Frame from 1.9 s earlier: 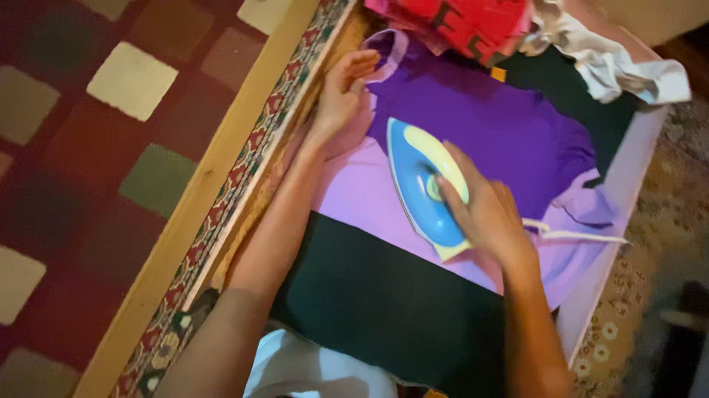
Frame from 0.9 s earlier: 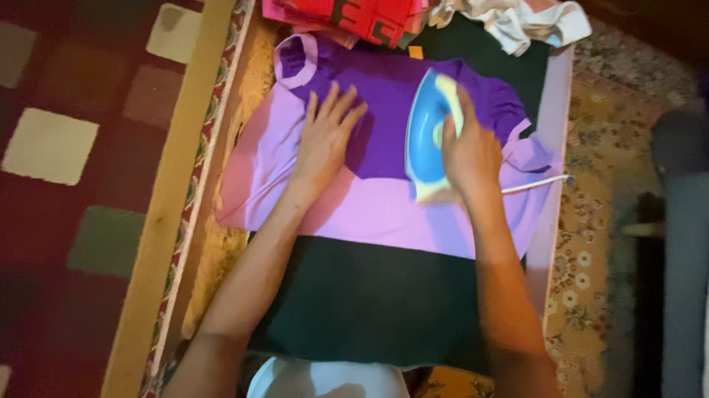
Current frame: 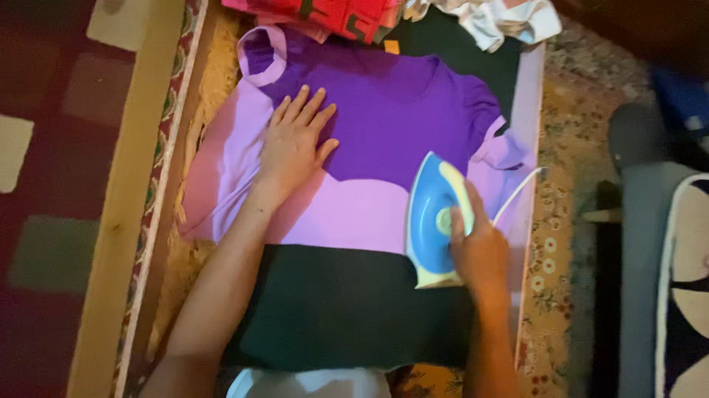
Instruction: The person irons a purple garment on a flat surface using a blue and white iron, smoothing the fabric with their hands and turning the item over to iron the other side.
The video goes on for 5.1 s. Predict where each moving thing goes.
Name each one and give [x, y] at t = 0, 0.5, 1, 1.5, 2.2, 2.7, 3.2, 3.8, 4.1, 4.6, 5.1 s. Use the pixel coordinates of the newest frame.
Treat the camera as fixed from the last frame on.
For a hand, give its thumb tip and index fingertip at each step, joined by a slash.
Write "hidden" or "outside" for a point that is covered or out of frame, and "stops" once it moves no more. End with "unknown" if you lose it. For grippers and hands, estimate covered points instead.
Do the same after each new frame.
blue and white iron: [440, 223] [442, 179] [401, 192] [346, 193] [322, 210] [455, 221] [443, 111] [444, 106] [408, 191] [362, 152] [363, 175]
left hand: [336, 142]/[332, 104] [336, 139]/[332, 101] [325, 134]/[328, 104] [237, 201]/[223, 183] [227, 197]/[214, 185] [248, 192]/[240, 173] [366, 148]/[355, 103] [357, 173]/[330, 99] [346, 145]/[314, 90] [303, 121]/[295, 87] [274, 99]/[275, 75]
right hand: [456, 196]/[471, 167] [455, 167]/[470, 137] [407, 185]/[415, 146] [343, 195]/[340, 159] [327, 220]/[318, 186] [458, 214]/[461, 187] [463, 81]/[475, 57] [464, 76]/[477, 53] [423, 164]/[432, 137] [368, 125]/[369, 88] [359, 152]/[358, 113]

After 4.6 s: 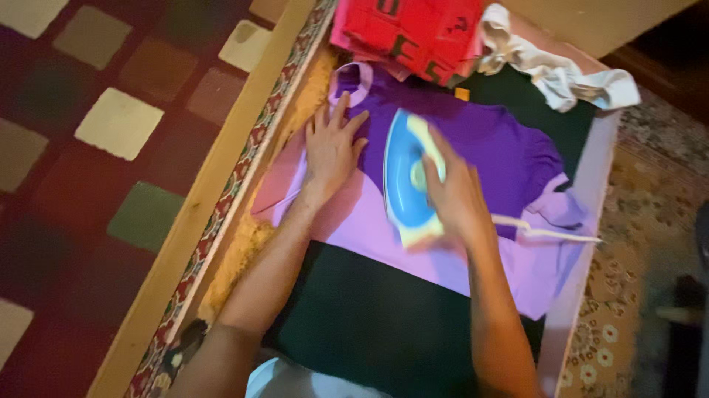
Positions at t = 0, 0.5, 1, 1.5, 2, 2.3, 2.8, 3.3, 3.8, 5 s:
blue and white iron: [414, 179] [411, 201] [427, 203] [508, 149] [500, 155] [449, 227] [415, 180] [406, 202] [394, 210] [462, 276]
left hand: [365, 145]/[364, 114] [344, 121]/[350, 101] [366, 139]/[351, 99] [365, 143]/[353, 98] [360, 137]/[354, 99] [353, 137]/[352, 102] [356, 137]/[349, 103] [351, 133]/[351, 105] [345, 119]/[349, 95] [375, 166]/[388, 114]
right hand: [425, 155]/[432, 123] [412, 179]/[418, 144] [440, 188]/[455, 156] [526, 121]/[548, 98] [518, 132]/[542, 111] [461, 201]/[479, 172] [419, 152]/[428, 120] [406, 175]/[414, 141] [393, 201]/[398, 161] [469, 266]/[479, 230]

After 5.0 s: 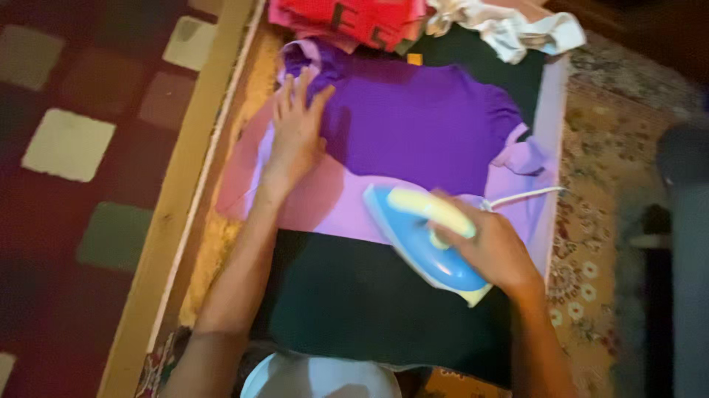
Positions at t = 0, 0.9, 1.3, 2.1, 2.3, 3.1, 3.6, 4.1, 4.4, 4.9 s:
blue and white iron: [427, 238] [466, 247] [474, 188] [381, 104] [384, 117] [453, 195] [430, 175] [376, 116] [347, 213] [421, 265]
left hand: [331, 144]/[333, 88] [381, 158]/[367, 113] [379, 151]/[365, 109] [347, 134]/[324, 92] [348, 136]/[325, 94] [347, 137]/[327, 95] [343, 136]/[322, 95] [312, 121]/[310, 96] [299, 116]/[297, 89] [298, 112]/[299, 91]
right hand: [431, 227]/[437, 190] [487, 238]/[496, 212] [480, 167]/[490, 141] [386, 69]/[392, 41] [387, 90]/[392, 56] [472, 163]/[481, 143] [445, 147]/[457, 123] [383, 81]/[393, 57] [355, 198]/[352, 159] [413, 254]/[396, 211]

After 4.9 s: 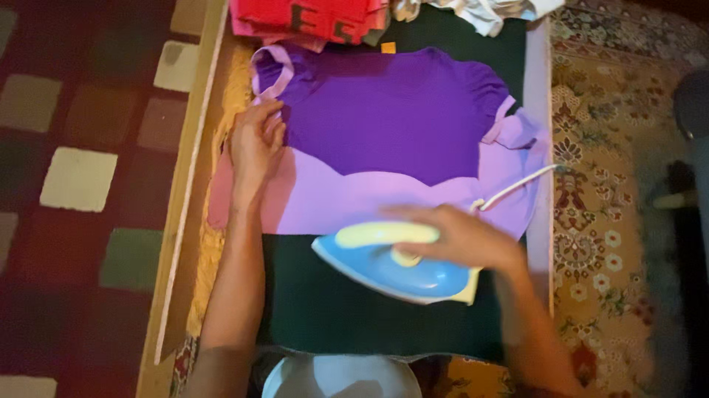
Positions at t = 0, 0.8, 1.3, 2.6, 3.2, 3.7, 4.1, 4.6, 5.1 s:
blue and white iron: [397, 261] outside [524, 3] [535, 17] stops
purple and lilac garment: [385, 149] [385, 149] [385, 149] [382, 190] [466, 86] [394, 165] [382, 166] [378, 164] [366, 159]
left hand: [279, 124]/[277, 103] [284, 108]/[285, 90] [331, 145]/[329, 120] [366, 261]/[373, 253] outside [311, 217]/[315, 218] [313, 204]/[293, 186] [300, 98]/[292, 74] [341, 114]/[321, 77]
right hand: [398, 251]/[379, 209] outside [512, 19]/[537, 17] [450, 131]/[430, 110] outside [460, 220]/[457, 214] [463, 198]/[457, 191] [447, 170]/[481, 129] [422, 44]/[445, 17]

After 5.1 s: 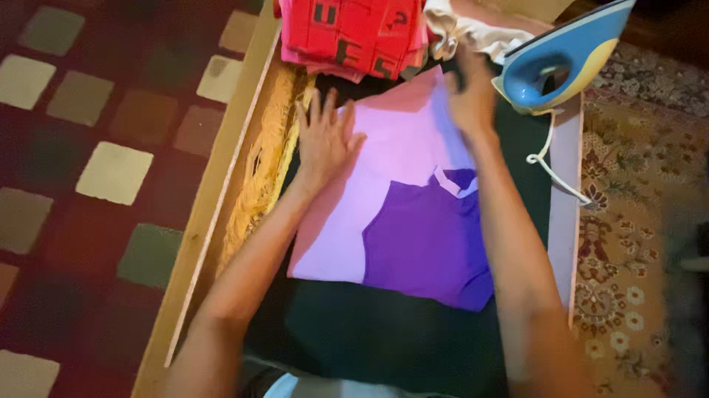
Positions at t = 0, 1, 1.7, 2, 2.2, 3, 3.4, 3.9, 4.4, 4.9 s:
blue and white iron: [563, 66] [370, 237] [359, 185] [400, 215] [391, 183] [383, 122] [418, 124] [449, 131] [456, 124] [446, 105]
left hand: [365, 139]/[349, 103] [326, 230]/[318, 198] [357, 255]/[356, 224] [362, 240]/[351, 211] [370, 222]/[355, 182] [369, 173]/[341, 130] [368, 163]/[335, 118] [364, 162]/[335, 118] stops
right hand: [450, 79]/[475, 55] [369, 238]/[369, 207] [356, 184]/[361, 153] [388, 193]/[398, 166] [383, 162]/[395, 136] [381, 115]/[389, 88] [411, 121]/[422, 95] [440, 125]/[450, 98] [449, 111]/[462, 85] [440, 96]/[453, 68]

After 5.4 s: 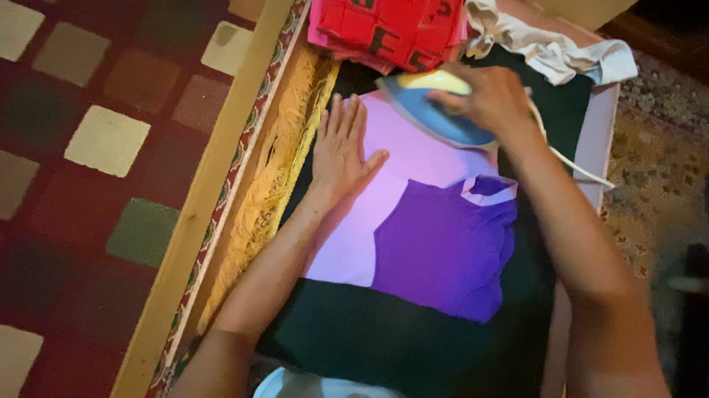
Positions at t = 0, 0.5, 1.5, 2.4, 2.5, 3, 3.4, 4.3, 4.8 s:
blue and white iron: [439, 107] [419, 137] [461, 171] [490, 115] [498, 109] [618, 85] [585, 103] [585, 110] [589, 110]
left hand: [385, 152]/[357, 103] [392, 176]/[349, 101] [389, 87]/[376, 79] [374, 117]/[350, 93] [373, 116]/[350, 93] [370, 115]/[351, 94] [368, 111]/[352, 92] [367, 113]/[353, 94] [363, 118]/[351, 81]
right hand: [431, 97]/[442, 67] [417, 138]/[422, 108] [459, 170]/[464, 137] [487, 90]/[506, 75] [498, 85]/[519, 72] [615, 105]/[623, 107] [554, 124]/[573, 119] [566, 118]/[631, 121] [449, 105]/[501, 62]

